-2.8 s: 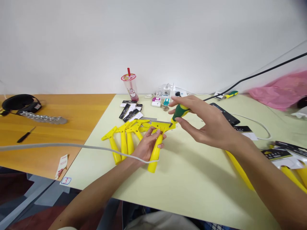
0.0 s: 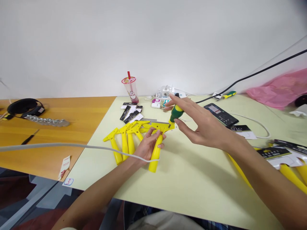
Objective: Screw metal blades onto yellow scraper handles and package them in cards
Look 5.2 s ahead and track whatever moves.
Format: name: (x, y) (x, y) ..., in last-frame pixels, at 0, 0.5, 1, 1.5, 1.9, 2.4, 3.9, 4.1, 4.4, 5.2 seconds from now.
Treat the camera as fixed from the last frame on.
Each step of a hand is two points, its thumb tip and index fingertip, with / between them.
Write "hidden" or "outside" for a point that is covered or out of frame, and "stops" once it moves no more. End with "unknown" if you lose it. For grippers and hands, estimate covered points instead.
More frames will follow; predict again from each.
yellow scraper with metal blade: (158, 146) (158, 146) (158, 146) (158, 146) (157, 145) (156, 143) (154, 140) stops
green and yellow screwdriver: (176, 114) (175, 116) (174, 115) (175, 116) (175, 116) (179, 115) (178, 120) (179, 120) (181, 119) (183, 120)
left hand: (163, 131)/(156, 130) (162, 131)/(156, 129) (162, 131)/(156, 129) (161, 130)/(156, 129) (162, 131)/(155, 129) (161, 130)/(154, 129) (157, 127)/(151, 126) stops
right hand: (178, 121)/(168, 94) (174, 123)/(164, 106) (177, 123)/(166, 99) (176, 125)/(164, 104) (179, 122)/(164, 107) (175, 119)/(171, 112) (177, 124)/(173, 121) (177, 123)/(176, 119) (175, 123)/(180, 119) (172, 120)/(186, 119)

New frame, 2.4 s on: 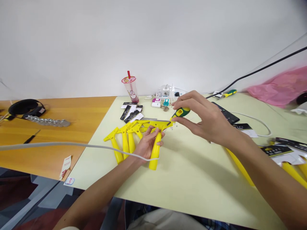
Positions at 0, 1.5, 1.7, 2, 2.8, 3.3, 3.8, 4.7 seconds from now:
yellow scraper with metal blade: (157, 142) (154, 140) (155, 140) (155, 140) (154, 138) (154, 138) (145, 131) (155, 139)
green and yellow screwdriver: (179, 114) (179, 119) (180, 118) (182, 118) (183, 118) (182, 119) (195, 108) (181, 121)
left hand: (162, 129)/(154, 128) (157, 126)/(151, 125) (158, 127)/(151, 125) (158, 127)/(151, 125) (158, 127)/(151, 124) (157, 125)/(150, 124) (143, 122)/(140, 120) (159, 128)/(155, 127)
right hand: (176, 118)/(172, 111) (177, 123)/(174, 120) (177, 122)/(177, 118) (176, 122)/(181, 117) (173, 119)/(187, 117) (172, 121)/(182, 118) (184, 108)/(199, 108) (176, 125)/(177, 125)

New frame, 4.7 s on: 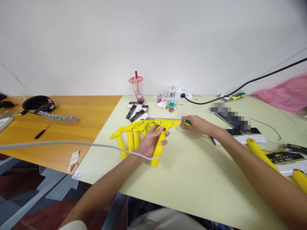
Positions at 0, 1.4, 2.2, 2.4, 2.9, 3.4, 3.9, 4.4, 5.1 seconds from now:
green and yellow screwdriver: (187, 123) (233, 103) (196, 122) (180, 126) (177, 125) (176, 124) (175, 125) (176, 123) (181, 118)
right hand: (182, 126)/(182, 126) (208, 97)/(210, 96) (182, 122)/(179, 123) (174, 127)/(170, 128) (169, 126)/(167, 127) (167, 126)/(166, 127) (166, 126)/(166, 128) (164, 125)/(167, 127) (166, 121)/(171, 122)

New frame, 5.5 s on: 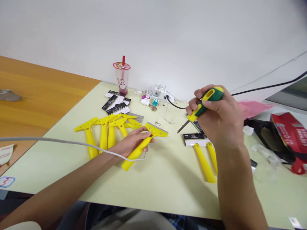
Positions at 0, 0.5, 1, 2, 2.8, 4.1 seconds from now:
yellow scraper with metal blade: (144, 143) (159, 151) (160, 151) (158, 151) stops
green and yellow screwdriver: (202, 107) (237, 108) (214, 115) (186, 124) (182, 126) (173, 127)
left hand: (153, 133)/(148, 133) (167, 137)/(161, 137) (170, 141)/(162, 137) (168, 141)/(160, 138) (167, 141)/(161, 137) (165, 140)/(160, 136)
right hand: (198, 99)/(204, 95) (218, 115)/(239, 97) unknown

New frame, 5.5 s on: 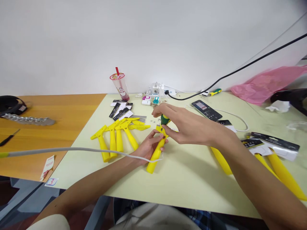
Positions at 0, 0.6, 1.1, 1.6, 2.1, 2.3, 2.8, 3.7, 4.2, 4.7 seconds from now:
green and yellow screwdriver: (165, 119) (164, 120) (164, 120) (164, 119) (163, 119) (165, 118) (167, 120) (165, 118) (169, 118) (171, 118)
right hand: (165, 126)/(156, 121) (166, 127)/(155, 122) (164, 128)/(155, 121) (161, 126)/(157, 121) (164, 126)/(160, 120) (162, 125)/(159, 118) (169, 125)/(162, 120) (167, 127)/(157, 117) (165, 123)/(166, 117) (167, 123)/(165, 120)

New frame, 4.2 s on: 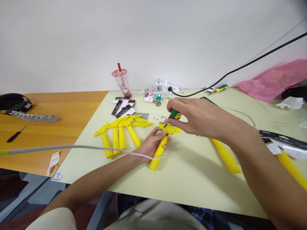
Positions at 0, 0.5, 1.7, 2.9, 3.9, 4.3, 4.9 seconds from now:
right hand: (169, 120)/(170, 114) (171, 120)/(169, 117) (171, 119)/(177, 117) (173, 121)/(172, 113) (176, 124)/(174, 119) (172, 123)/(179, 121) (176, 124)/(176, 119)

